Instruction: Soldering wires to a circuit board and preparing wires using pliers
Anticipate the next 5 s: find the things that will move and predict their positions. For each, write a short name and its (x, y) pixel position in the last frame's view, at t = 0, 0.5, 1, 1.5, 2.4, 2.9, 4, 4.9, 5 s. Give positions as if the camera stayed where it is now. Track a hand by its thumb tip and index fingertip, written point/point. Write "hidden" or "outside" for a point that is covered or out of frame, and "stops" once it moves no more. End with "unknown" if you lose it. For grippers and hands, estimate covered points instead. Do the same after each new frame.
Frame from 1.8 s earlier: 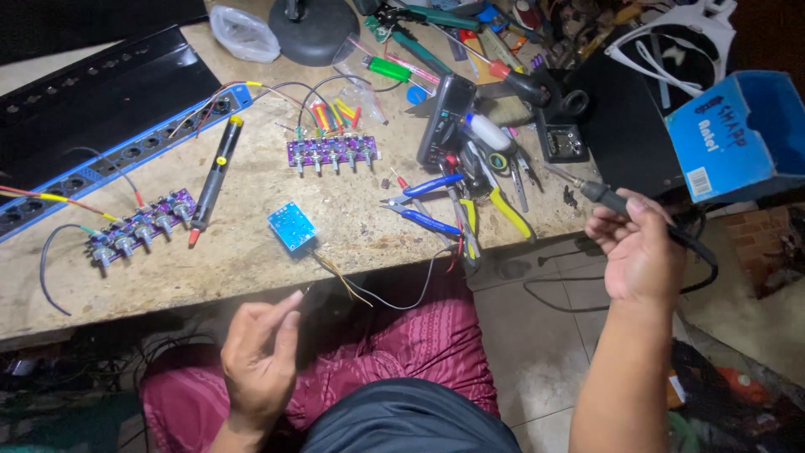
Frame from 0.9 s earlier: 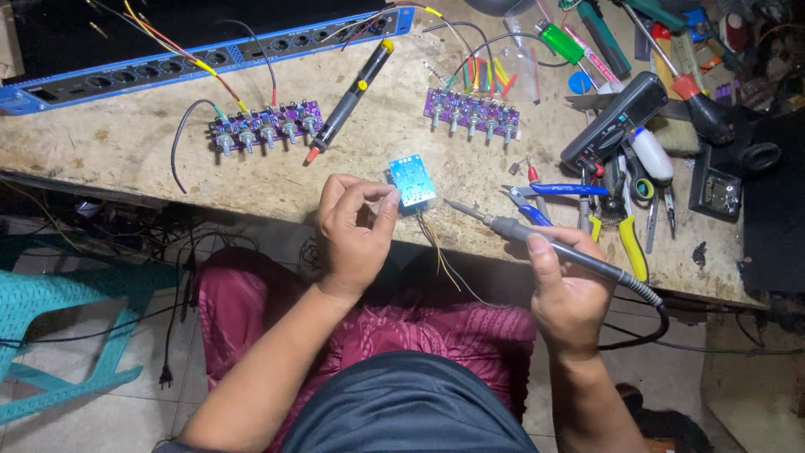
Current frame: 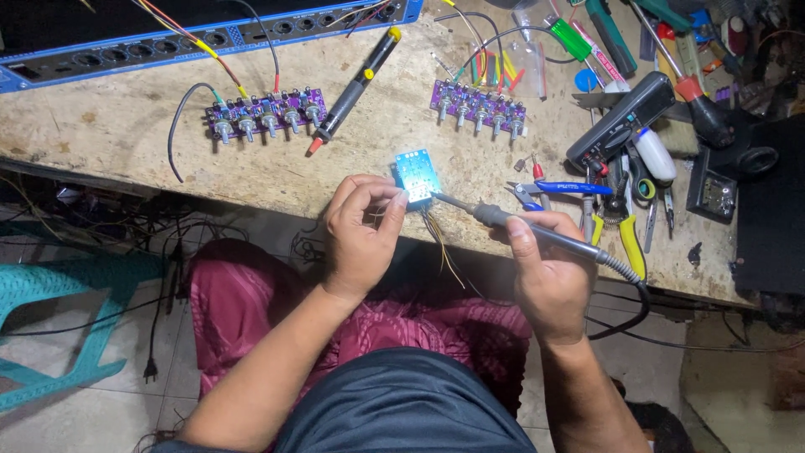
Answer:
grey soldering iron: (526, 228) (524, 228) (525, 229) (525, 229) (642, 257) outside (785, 185) stops
small blue and white circuit board with wires: (418, 176) (418, 176) (418, 176) (418, 176) (418, 176) (418, 176) (431, 205) hidden hidden
short piece of solder wire: (413, 194) (413, 196) (413, 196) (415, 198) (408, 254) (432, 308) hidden hidden hidden
left hand: (403, 192)/(398, 195) (406, 196)/(398, 198) (406, 198)/(399, 199) (407, 199)/(400, 202) (393, 265)/(390, 266) (429, 316)/(425, 301) (443, 234)/(462, 190) (427, 229)/(439, 205) (426, 220)/(435, 205)
right hand: (510, 221)/(510, 218) (514, 220)/(517, 219) (510, 219)/(513, 218) (507, 222)/(510, 220) (639, 252)/(637, 243) outside (530, 262)/(569, 243) (463, 222)/(455, 210) (462, 228)/(461, 206)

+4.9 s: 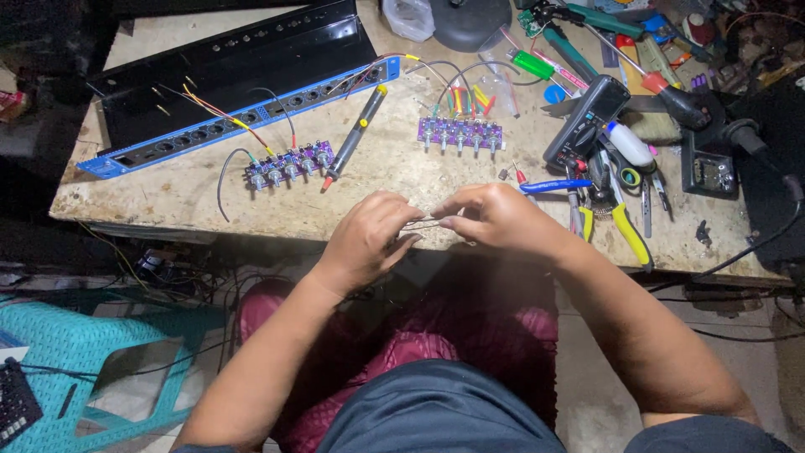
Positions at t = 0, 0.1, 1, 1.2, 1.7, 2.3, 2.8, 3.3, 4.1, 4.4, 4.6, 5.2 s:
yellow-handled wire stripper pliers: (606, 208) (606, 208) (606, 208) (606, 208) (609, 199) (604, 210) (623, 196) (590, 201) (472, 213) (469, 211) (470, 207) (486, 187)
left hand: (418, 237)/(423, 215) (417, 230)/(421, 215) (434, 218)/(441, 194) (441, 201)/(444, 195) (440, 180)/(437, 189) (441, 174)/(441, 184) (447, 170)/(448, 182) (450, 174)/(447, 171) (453, 193)/(463, 182) (449, 199)/(461, 188) (453, 196)/(462, 188) (469, 167)/(479, 160)
right hand: (441, 224)/(435, 216) (443, 230)/(441, 212) (445, 208)/(444, 203) (449, 205)/(450, 196) (616, 202)/(637, 196) (591, 258)/(623, 226) (635, 212)/(656, 214) (612, 218)/(598, 218) (488, 243)/(477, 201) (483, 237)/(470, 197) (482, 231)/(470, 192) (502, 201)/(480, 191)

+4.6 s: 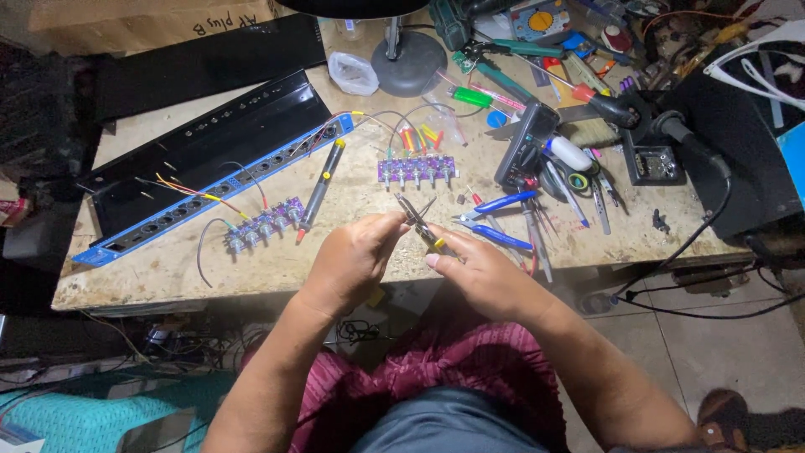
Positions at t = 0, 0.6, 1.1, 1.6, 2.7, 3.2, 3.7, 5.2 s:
yellow-handled wire stripper pliers: (429, 235) (446, 213) (474, 192) (444, 220) (437, 221) (434, 224) stops
left hand: (403, 230)/(411, 222) (416, 201)/(425, 193) (395, 197)/(409, 185) (395, 189)/(370, 168) (403, 206)/(423, 193) (407, 203)/(408, 199) (406, 205)/(407, 201) (421, 209)/(403, 224)
right hand: (433, 257)/(420, 224) (455, 225)/(435, 220) (475, 212)/(473, 179) (455, 235)/(431, 231) (439, 235)/(417, 232) (438, 236)/(418, 232) (429, 240)/(421, 212) (433, 241)/(424, 219)

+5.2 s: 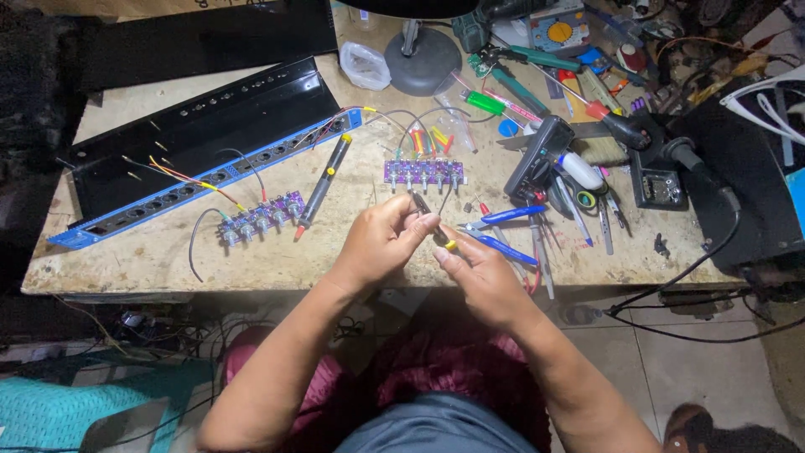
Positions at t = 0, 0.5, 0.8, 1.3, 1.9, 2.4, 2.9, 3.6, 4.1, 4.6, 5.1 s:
grey soldering iron: (699, 167) (699, 167) (699, 167) (699, 167) (699, 167) (699, 167) (699, 167) (708, 176) (713, 182) (525, 269) (500, 277)
small blue and white circuit board with wires: hidden (392, 261) hidden hidden hidden hidden (345, 228) stops
yellow-handled wire stripper pliers: (439, 234) (454, 226) (485, 219) (459, 236) (458, 238) (499, 195) (599, 199) (598, 216) stops
short piece of solder wire: hidden hidden hidden hidden hidden hidden hidden hidden hidden (410, 295) (396, 280)
left hand: (433, 217)/(412, 231) (422, 207)/(384, 234) (436, 226)/(397, 248) (417, 250)/(412, 259) (414, 261)/(426, 261) (382, 204)/(389, 199) (400, 252)/(396, 228) (352, 329)/(374, 320) (248, 325)/(256, 318) (392, 321)/(398, 297) (394, 287)/(386, 281)
right hand: (443, 251)/(433, 227) (453, 246)/(452, 218) (445, 246)/(460, 202) (430, 255)/(436, 209) (436, 262)/(434, 231) (476, 204)/(497, 168) (574, 204)/(628, 185) (691, 197)/(682, 190) (743, 248)/(747, 226) (561, 276)/(545, 266) (532, 280)/(516, 273)

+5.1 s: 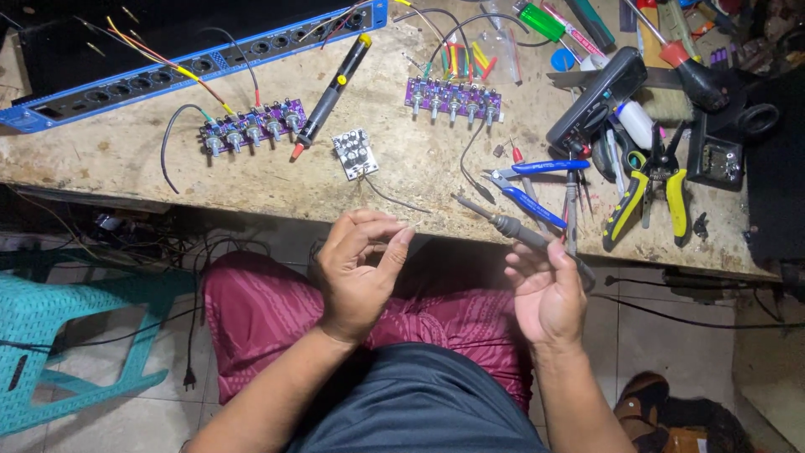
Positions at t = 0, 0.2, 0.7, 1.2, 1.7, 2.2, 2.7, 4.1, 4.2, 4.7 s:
grey soldering iron: (528, 238) (526, 241) (521, 245) (518, 247) (516, 249) (514, 249) (514, 250) (509, 251) stops
right hand: (557, 245)/(541, 234) (557, 249)/(539, 238) (561, 255)/(541, 245) (560, 259)/(541, 247) stops

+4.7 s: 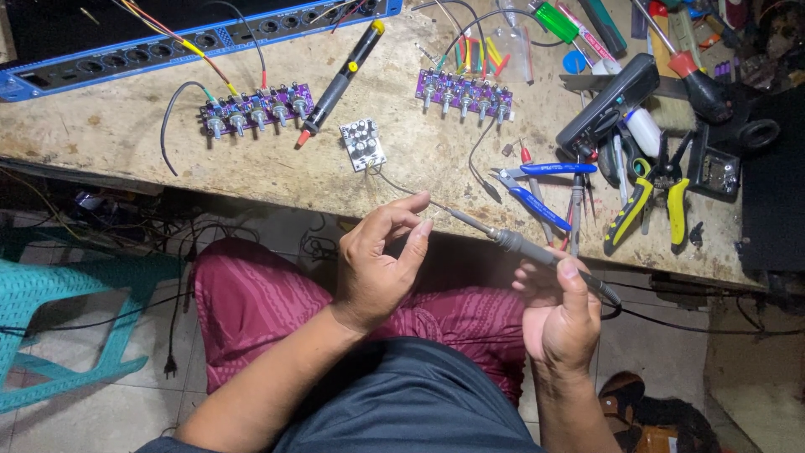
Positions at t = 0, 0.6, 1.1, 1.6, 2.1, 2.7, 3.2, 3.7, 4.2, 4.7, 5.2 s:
grey soldering iron: (535, 252) (535, 253) (537, 255) (536, 255) (535, 253) (537, 251) (538, 253) (537, 253) (539, 254) (630, 253) (787, 293)
short piece of solder wire: (435, 216) (435, 215) (437, 216) (439, 216) (441, 213) (441, 208) (443, 207) (446, 207) (447, 206) (453, 209) (474, 221)
left hand: (430, 225)/(420, 227) (431, 226)/(421, 227) (431, 228)/(424, 228) (432, 225)/(427, 228) (434, 223)/(429, 225) (434, 218)/(428, 221) (436, 217)/(431, 218) (438, 216)/(433, 218) (439, 215)/(434, 216) (444, 219)/(439, 219) (468, 226)/(463, 224)
right hand: (567, 264)/(553, 249) (567, 267)/(555, 251) (567, 268)/(549, 253) (565, 272)/(553, 255) (566, 271)/(551, 255) (566, 269)/(553, 252) (569, 270)/(556, 254) (569, 271)/(554, 255) (569, 272)/(555, 254) (659, 278)/(645, 257) (793, 292)/(792, 283)

